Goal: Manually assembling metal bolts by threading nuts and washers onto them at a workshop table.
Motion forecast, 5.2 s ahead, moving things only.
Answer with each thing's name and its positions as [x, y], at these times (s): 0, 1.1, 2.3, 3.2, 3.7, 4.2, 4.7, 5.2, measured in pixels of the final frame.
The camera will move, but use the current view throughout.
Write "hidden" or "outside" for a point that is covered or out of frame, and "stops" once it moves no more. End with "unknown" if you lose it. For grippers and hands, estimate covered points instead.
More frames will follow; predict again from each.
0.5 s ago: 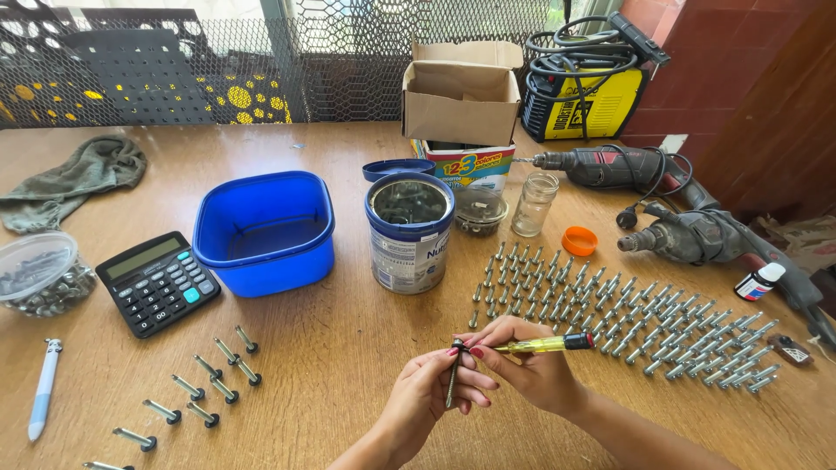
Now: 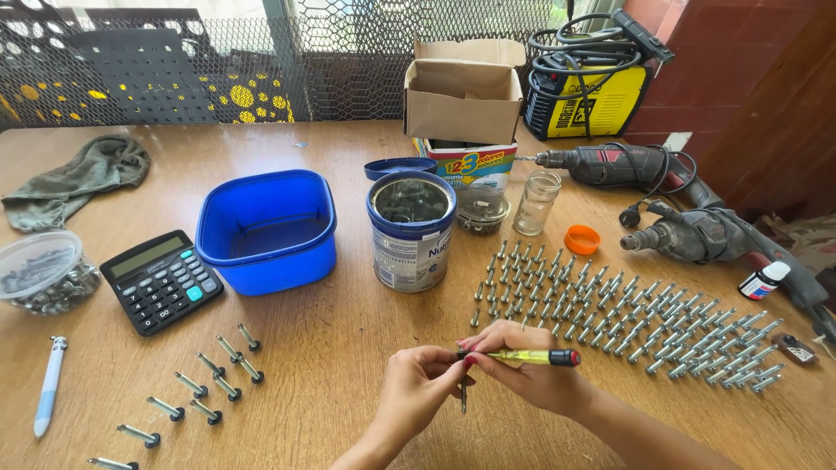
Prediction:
yellow screwdriver with black and red cap: [528, 356] [541, 342] [525, 362] [539, 347] [519, 370] [536, 343] [540, 340] [523, 358]

